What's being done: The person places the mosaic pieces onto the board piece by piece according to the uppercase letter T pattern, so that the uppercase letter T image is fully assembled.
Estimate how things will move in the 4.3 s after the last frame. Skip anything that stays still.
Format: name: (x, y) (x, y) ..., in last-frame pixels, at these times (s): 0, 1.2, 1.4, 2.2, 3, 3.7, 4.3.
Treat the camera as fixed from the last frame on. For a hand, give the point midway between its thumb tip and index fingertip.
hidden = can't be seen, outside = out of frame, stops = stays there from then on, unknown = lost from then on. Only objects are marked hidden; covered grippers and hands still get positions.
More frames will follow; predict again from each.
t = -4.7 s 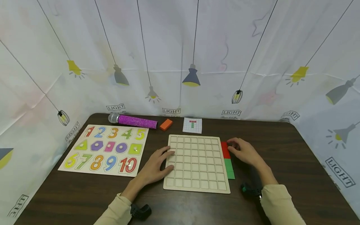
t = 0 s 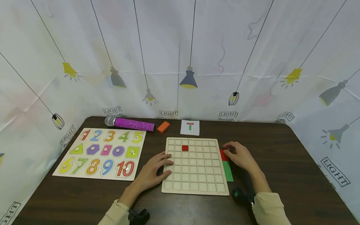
red square mosaic tile: (223, 153) (220, 148) (217, 147) (203, 146) (193, 148) stops
right hand: (228, 148) (226, 145) (224, 144) (211, 142) (201, 145) (199, 146) (202, 143)

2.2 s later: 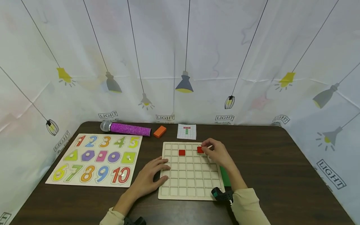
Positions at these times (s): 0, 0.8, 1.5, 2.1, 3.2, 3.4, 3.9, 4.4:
red square mosaic tile: (200, 150) (190, 152) stops
right hand: (208, 146) (198, 148) (196, 149) (199, 147) (223, 154) (226, 157) (230, 157) (224, 154)

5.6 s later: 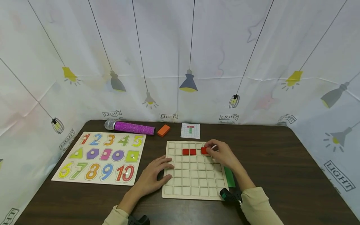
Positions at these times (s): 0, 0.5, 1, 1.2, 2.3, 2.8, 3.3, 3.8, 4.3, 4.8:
green square mosaic tile: (227, 169) (227, 169) (227, 169) (227, 169) (227, 169) (227, 169) (227, 169) (228, 169) (228, 166) (225, 162)
right hand: (212, 147) (208, 148) (207, 149) (207, 149) (226, 150) (231, 158) (233, 165) (234, 166) (234, 164) (231, 160)

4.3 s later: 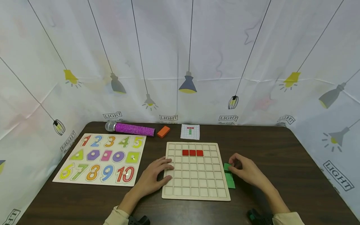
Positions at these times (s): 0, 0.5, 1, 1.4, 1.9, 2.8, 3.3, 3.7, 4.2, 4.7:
green square mosaic tile: (227, 167) (225, 163) (215, 160) (210, 160) (203, 159) (195, 159) stops
right hand: (234, 164) (230, 160) (222, 157) (216, 156) (209, 155) (202, 155) (200, 156) (200, 156) (200, 156) (209, 158)

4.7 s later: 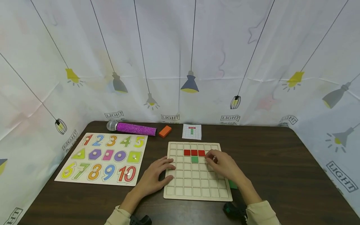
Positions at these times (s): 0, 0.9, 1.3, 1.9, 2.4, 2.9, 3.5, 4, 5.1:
green square mosaic tile: hidden (231, 177) (231, 176) (233, 172) (228, 168) (217, 164) (204, 162) (198, 163) (195, 164)
right hand: (211, 158) (233, 171) (234, 174) (236, 168) (233, 164) (223, 161) (211, 159) (205, 159) (202, 160)

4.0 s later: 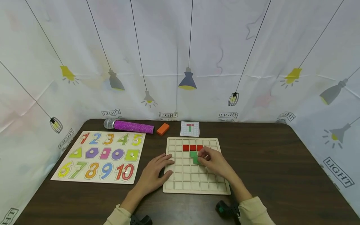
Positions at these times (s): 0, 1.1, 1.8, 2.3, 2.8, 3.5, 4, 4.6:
right hand: (203, 157) (200, 158) (201, 158) (208, 156) (224, 160) (234, 177) (236, 175) (237, 174)

